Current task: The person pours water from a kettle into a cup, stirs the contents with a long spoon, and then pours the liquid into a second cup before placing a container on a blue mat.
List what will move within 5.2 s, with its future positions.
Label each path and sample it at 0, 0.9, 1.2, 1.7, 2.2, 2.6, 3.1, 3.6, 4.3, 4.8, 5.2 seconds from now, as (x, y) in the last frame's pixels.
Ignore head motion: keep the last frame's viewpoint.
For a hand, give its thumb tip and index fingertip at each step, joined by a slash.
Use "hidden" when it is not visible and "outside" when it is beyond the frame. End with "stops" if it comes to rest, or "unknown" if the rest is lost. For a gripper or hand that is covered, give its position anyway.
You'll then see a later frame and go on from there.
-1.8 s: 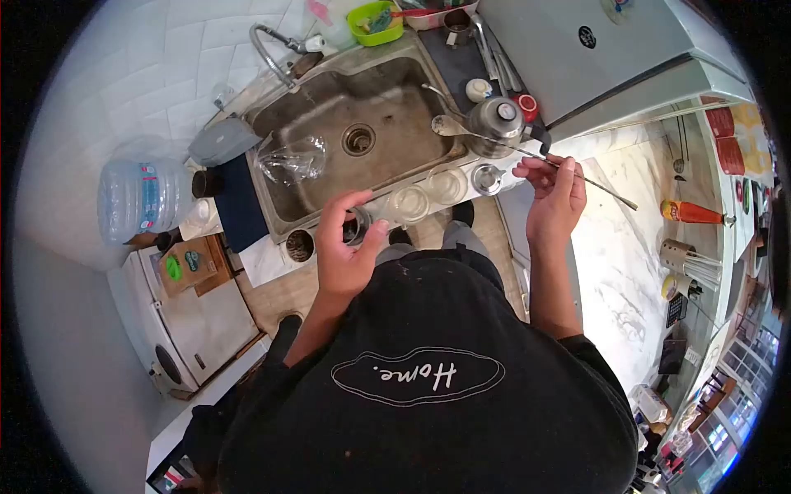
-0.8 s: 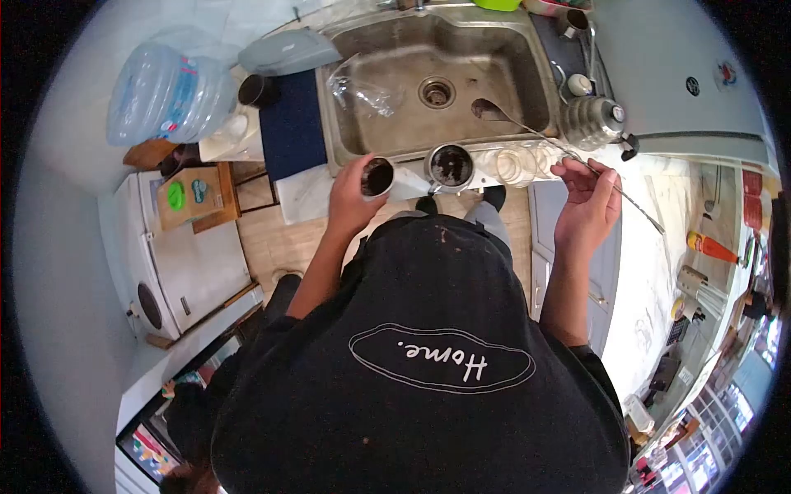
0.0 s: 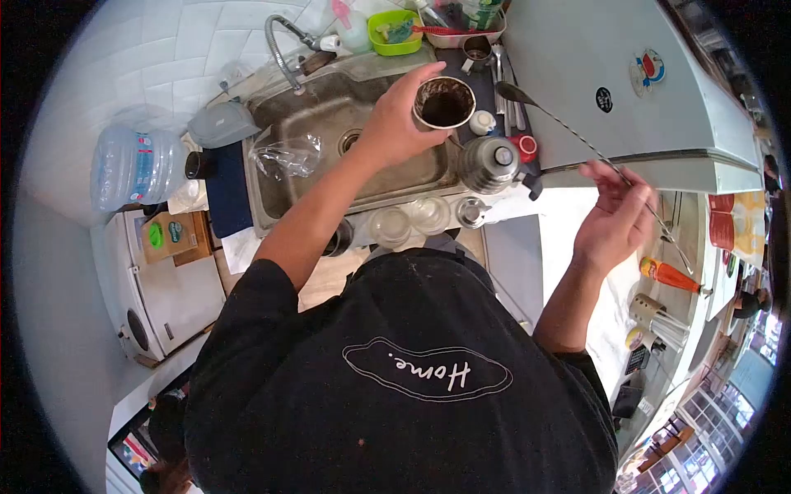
long twisted metal bar spoon: (606, 161) (554, 80) (546, 80) (538, 74) (528, 75) (525, 77) (522, 71) stops
cup with coffee grounds: (444, 104) (480, 82) (478, 82) (478, 87) stops
left hand: (447, 131)/(438, 65) (479, 95)/(481, 59) (480, 98)/(484, 62) (477, 105)/(486, 66) (469, 104)/(472, 59) (467, 114)/(461, 71) (462, 135)/(448, 95) (467, 135)/(451, 96) (461, 168)/(449, 126) (464, 208)/(451, 165) (453, 227)/(440, 183)
right hand: (643, 187)/(620, 169) (554, 75)/(543, 76) (541, 74)/(531, 77) (533, 67)/(527, 79) (519, 68)/(515, 78) (517, 76)/(527, 81) (518, 66)/(516, 77) (509, 63)/(511, 73) (540, 141)/(538, 135) (515, 181)/(521, 185) (524, 186)/(529, 199)

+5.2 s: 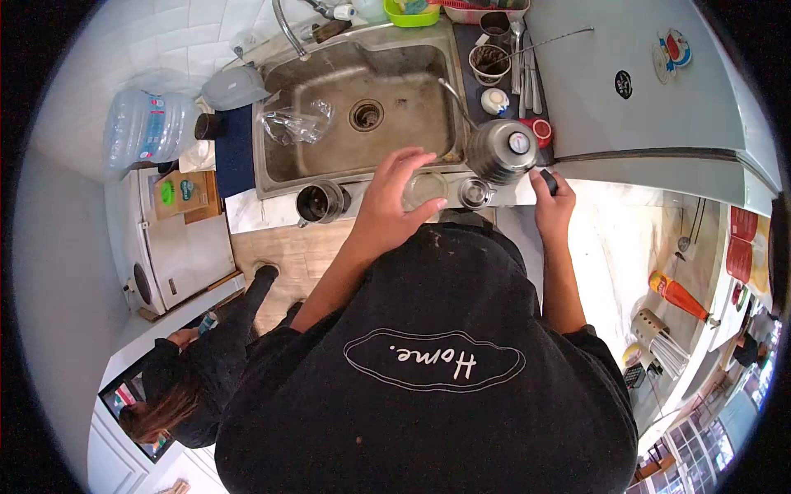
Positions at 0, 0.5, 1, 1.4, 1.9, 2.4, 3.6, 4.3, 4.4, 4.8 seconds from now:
steel gooseneck kettle: (502, 151) (485, 194) (378, 271) (355, 287) (357, 291) (356, 300) (348, 296) (348, 302) stops
left hand: (440, 203)/(431, 155) (323, 228)/(313, 191) (291, 231)/(282, 205) (300, 230)/(299, 220) (302, 224)/(309, 220) (306, 220)/(315, 223) (302, 216)/(310, 220) (294, 209)/(303, 215) (291, 209)/(301, 215) (286, 207)/(296, 212)
right hand: (531, 171)/(535, 186) (529, 234)/(536, 242) (405, 303)/(420, 310) (370, 315)/(385, 327) (371, 316)/(385, 327) (369, 324)/(384, 334) (361, 319)/(378, 329) (362, 325)/(381, 336) (362, 326)/(381, 336) (364, 333)/(384, 344)

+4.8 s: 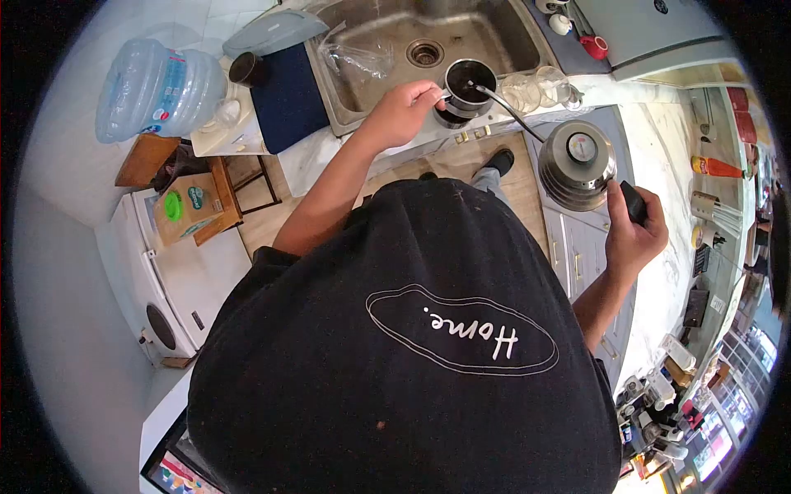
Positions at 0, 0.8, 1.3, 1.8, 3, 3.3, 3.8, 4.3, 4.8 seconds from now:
steel gooseneck kettle: (577, 164) (574, 154) (563, 153) (561, 149) (571, 157) (570, 152) (573, 155) (573, 144) (564, 137)
steel coffee filter cup with handle: (470, 85) (470, 84) (461, 96) stops
left hand: (436, 92)/(437, 107) (434, 89)/(436, 102) (431, 105)/(432, 116) (431, 105)/(432, 114) (437, 118)/(425, 100) stops
right hand: (610, 182)/(624, 191) (618, 174)/(632, 182) (603, 171)/(617, 179) (601, 169)/(616, 178) (610, 178)/(623, 184) (608, 174)/(623, 181) (610, 179)/(625, 184) (609, 169)/(624, 174) (601, 160)/(616, 165)

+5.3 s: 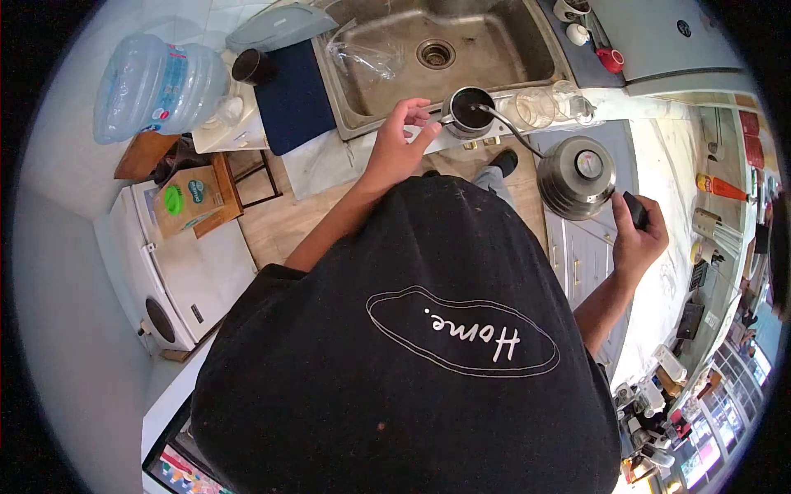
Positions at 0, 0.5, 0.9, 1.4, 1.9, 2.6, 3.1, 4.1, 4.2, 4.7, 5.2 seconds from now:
long twisted metal bar spoon: hidden hidden outside outside outside outside outside (631, 8) (635, 13) (668, 52) (652, 83)
steel gooseneck kettle: (577, 178) (583, 165) (620, 128) (622, 70) (597, 63) stops
left hand: (438, 128)/(427, 104) (425, 101)/(408, 77) (486, 98)/(475, 71) (569, 92)/(554, 67) (570, 94)/(559, 68) (587, 89)/(571, 67) (593, 88)/(578, 66) (590, 92)/(573, 71) (590, 93)/(573, 72) (568, 93)/(553, 70) (470, 98)/(456, 73)
right hand: (617, 195)/(627, 198) (631, 186)/(637, 190) (668, 159)/(668, 163) (657, 87)/(657, 94) (626, 75)/(627, 84) (622, 78)/(625, 79) (614, 8)/(620, 16) (623, 5)/(619, 6) (629, 8)/(626, 10) (667, 47)/(662, 50) (657, 83)/(651, 81)

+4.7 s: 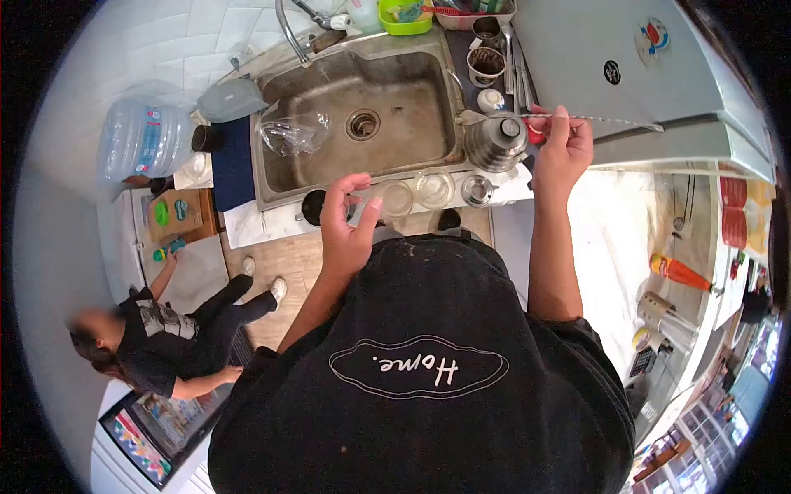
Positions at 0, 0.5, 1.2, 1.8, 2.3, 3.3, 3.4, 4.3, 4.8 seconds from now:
long twisted metal bar spoon: (560, 116) (477, 179) (337, 274) (329, 263) (326, 259) (325, 251) (320, 257) (319, 247) (322, 246)
left hand: (375, 201)/(363, 178) (286, 214)/(280, 192) (299, 222)/(300, 213) (303, 219)/(306, 217) (307, 216)/(310, 222) stops
right hand: (560, 109)/(554, 115) (491, 175)/(486, 173) (333, 256)/(335, 249) (326, 244)/(328, 238) (323, 238)/(322, 232) (319, 235)/(321, 232) (315, 238)/(317, 235) (312, 230)/(312, 226) (316, 232)/(317, 227)

